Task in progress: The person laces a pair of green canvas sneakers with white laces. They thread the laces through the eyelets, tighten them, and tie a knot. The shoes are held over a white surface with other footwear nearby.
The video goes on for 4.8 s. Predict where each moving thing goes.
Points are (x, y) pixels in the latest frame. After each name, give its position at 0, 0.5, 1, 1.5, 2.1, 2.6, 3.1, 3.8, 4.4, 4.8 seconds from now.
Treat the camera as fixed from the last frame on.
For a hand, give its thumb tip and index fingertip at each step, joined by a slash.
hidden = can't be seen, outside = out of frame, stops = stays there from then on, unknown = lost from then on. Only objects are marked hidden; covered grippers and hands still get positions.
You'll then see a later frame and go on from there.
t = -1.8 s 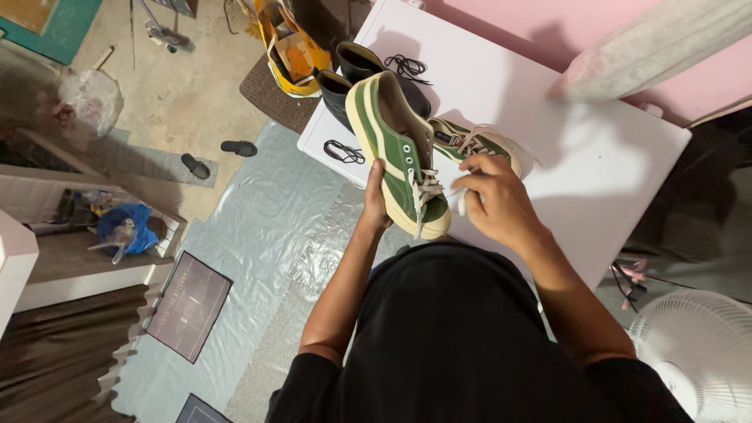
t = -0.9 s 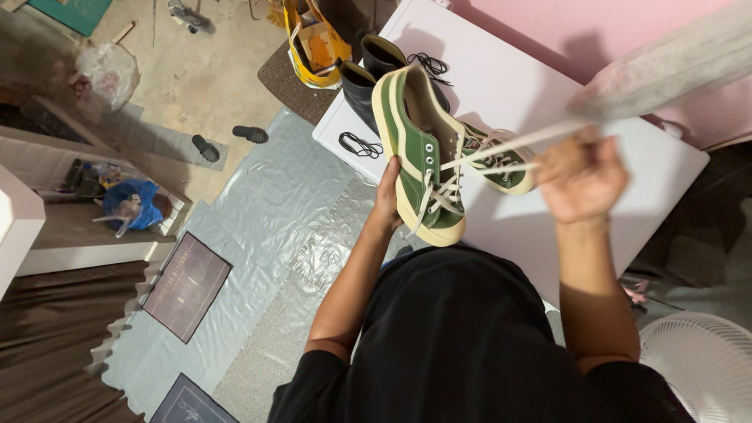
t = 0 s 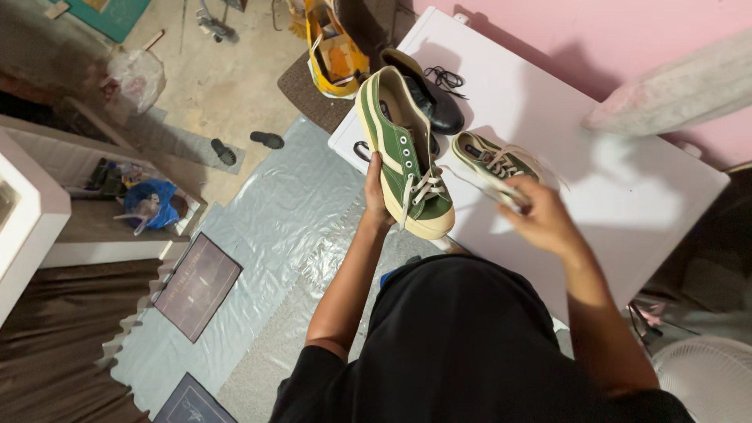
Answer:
green canvas sneaker: (403, 153) (422, 149) (380, 125) (396, 129) (426, 153) (449, 160) (436, 149) (436, 151) (416, 148) (406, 146)
white shoelace: (437, 184) (437, 196) (425, 186) (431, 213) (445, 219) (452, 220) (445, 213) (474, 179) (469, 167) (464, 178)
left hand: (375, 152)/(416, 141) (400, 152)/(430, 152) (372, 137)/(380, 124) (370, 133)/(407, 122) (406, 160)/(428, 152) (430, 162)/(439, 150) (419, 155)/(437, 145) (409, 148)/(439, 144) (390, 147)/(420, 142) (383, 146)/(410, 140)
right hand: (499, 207)/(502, 188) (448, 190)/(450, 180) (446, 248)/(462, 249) (461, 246)/(452, 238) (466, 173)/(468, 168) (475, 191)/(473, 185) (480, 187)/(470, 170) (579, 160)/(565, 174) (659, 164)/(657, 179) (593, 179)/(580, 188)

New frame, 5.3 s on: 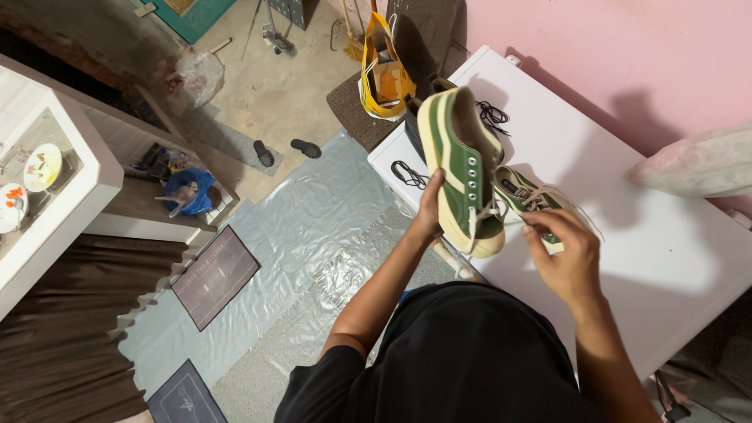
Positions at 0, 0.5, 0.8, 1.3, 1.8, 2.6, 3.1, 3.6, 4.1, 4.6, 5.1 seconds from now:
green canvas sneaker: (462, 170) (483, 187) (486, 183) (477, 185) (450, 173) (452, 165) (448, 165) (451, 168) (442, 159) (457, 165) (445, 165)
white shoelace: (488, 213) (488, 236) (490, 225) (488, 233) (474, 233) (497, 241) (474, 221) (478, 222) (470, 221) (476, 210) (528, 198)
left hand: (441, 172)/(470, 173) (467, 175)/(491, 178) (469, 168)/(494, 174) (460, 172)/(484, 176) (431, 166)/(456, 165) (434, 160)/(461, 160) (424, 164)/(453, 161) (432, 170)/(462, 170) (419, 161)/(449, 155) (429, 161)/(460, 157) (424, 162)/(451, 155)
right hand: (529, 230)/(529, 217) (500, 236)/(500, 225) (505, 221)/(505, 211) (497, 239)/(505, 239) (475, 267)/(481, 270) (573, 313)/(542, 319) (524, 242)/(525, 241) (496, 215)/(491, 204) (508, 227)/(503, 210) (519, 203)/(508, 207) (667, 204)/(663, 206)

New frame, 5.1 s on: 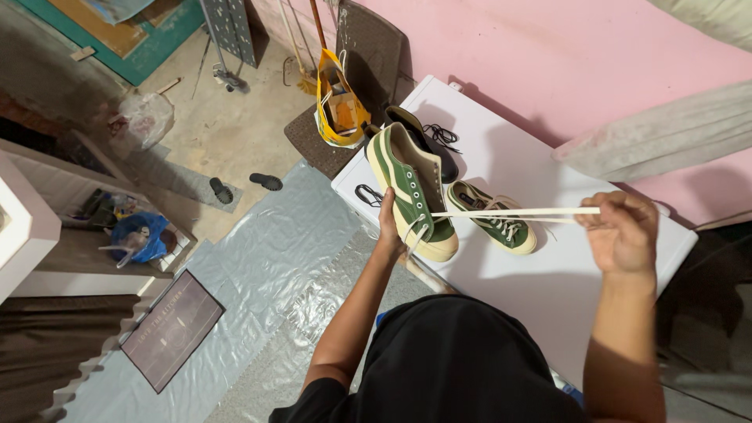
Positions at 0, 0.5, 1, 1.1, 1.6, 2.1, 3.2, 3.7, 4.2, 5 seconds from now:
green canvas sneaker: (410, 190) (418, 188) (418, 187) (415, 187) (437, 198) (430, 198) (428, 176) (420, 157) (419, 156) (416, 150)
white shoelace: (488, 215) (436, 228) (443, 216) (444, 212) (428, 234) (457, 207) (431, 234) (438, 248) (439, 223) (442, 230)
left hand: (390, 189)/(415, 181) (395, 187)/(421, 180) (395, 186)/(422, 182) (390, 184)/(419, 181) (412, 183)/(447, 180) (403, 179)/(453, 186) (401, 173)/(438, 170) (391, 152)/(436, 147) (393, 157)/(436, 149) (389, 153)/(430, 140)
right hand: (604, 210)/(601, 211) (485, 225)/(479, 210) (490, 198)/(488, 194) (503, 188)/(502, 184) (446, 224)/(444, 217) (515, 204)/(515, 204) (448, 248)/(452, 244) (429, 325)/(434, 321) (456, 238)/(457, 236) (436, 328)/(441, 325)

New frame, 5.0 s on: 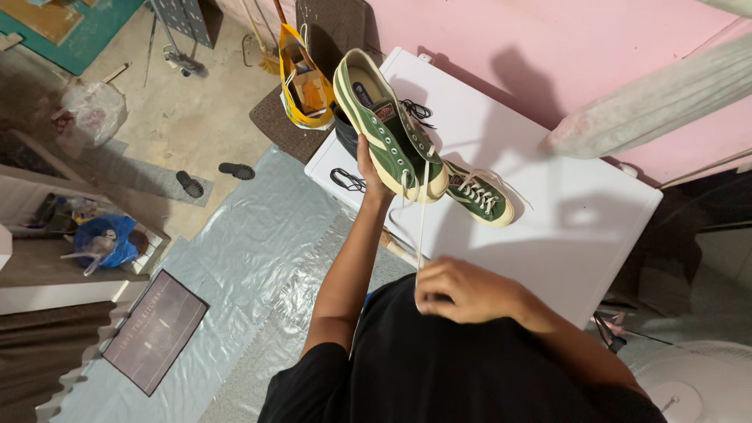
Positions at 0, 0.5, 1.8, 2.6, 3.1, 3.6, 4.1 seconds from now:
green canvas sneaker: (389, 127) (388, 134) (396, 143) (395, 135) (403, 139) (403, 140) (387, 137)
white shoelace: (422, 208) (425, 191) (436, 204) (426, 217) (433, 214) (480, 190) (496, 181)
left hand: (361, 132)/(403, 115) (369, 144)/(402, 129) (381, 153)/(412, 134) (371, 142)/(414, 124) (381, 145)/(420, 130) (372, 143)/(416, 126) (355, 143)/(402, 127)
right hand: (423, 307)/(427, 304) (433, 181)/(440, 181) (449, 195)/(452, 195) (452, 198)/(450, 185) (445, 192)/(444, 191) (531, 172)/(528, 177) (519, 153)/(521, 170)

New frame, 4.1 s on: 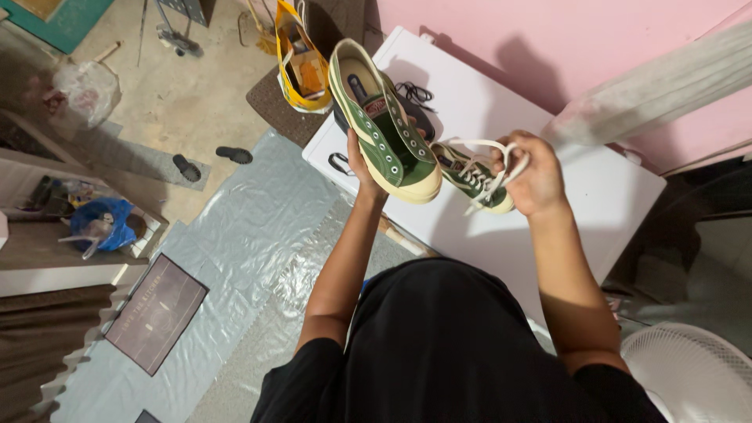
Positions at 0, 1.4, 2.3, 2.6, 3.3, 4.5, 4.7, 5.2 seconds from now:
green canvas sneaker: (383, 122) (399, 186) (394, 168) (365, 196) (329, 215) (414, 150) (403, 146) (384, 127)
white shoelace: (496, 167) (489, 101) (467, 156) (453, 174) (412, 208) (400, 214) stops
left hand: (351, 128)/(399, 111) (371, 197)/(425, 168) (366, 168)/(414, 144) (336, 187)/(381, 171) (298, 214)/(335, 188) (402, 144)/(422, 140) (389, 139)/(407, 132) (370, 136)/(370, 120)
right hand: (520, 137)/(521, 155) (515, 18)/(511, 27) (491, 144)/(471, 137) (447, 153)/(451, 162) (418, 207)/(415, 193) (445, 146)/(423, 127) (448, 138)/(439, 125) (475, 123)/(478, 105)

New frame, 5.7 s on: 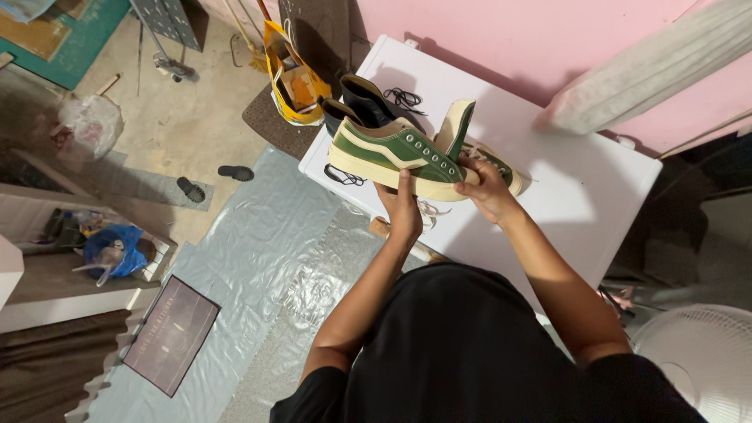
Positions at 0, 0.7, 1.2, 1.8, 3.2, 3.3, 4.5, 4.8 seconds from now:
green canvas sneaker: (399, 160) (398, 175) (414, 170) (414, 180) (412, 182) (409, 186) (409, 149) (393, 148)
left hand: (403, 174)/(389, 162) (377, 161)/(399, 143) (349, 179)/(390, 143) (365, 190)/(400, 162) (367, 165)/(413, 151) (379, 157)/(419, 152) (375, 173)/(392, 136) (353, 176)/(372, 145)
right hand: (455, 186)/(446, 160) (437, 205)/(456, 182) (440, 208)/(464, 170) (446, 181)/(444, 176) (432, 194)/(431, 177) (419, 212)/(411, 192) (387, 203)/(393, 146) (423, 198)/(439, 144)

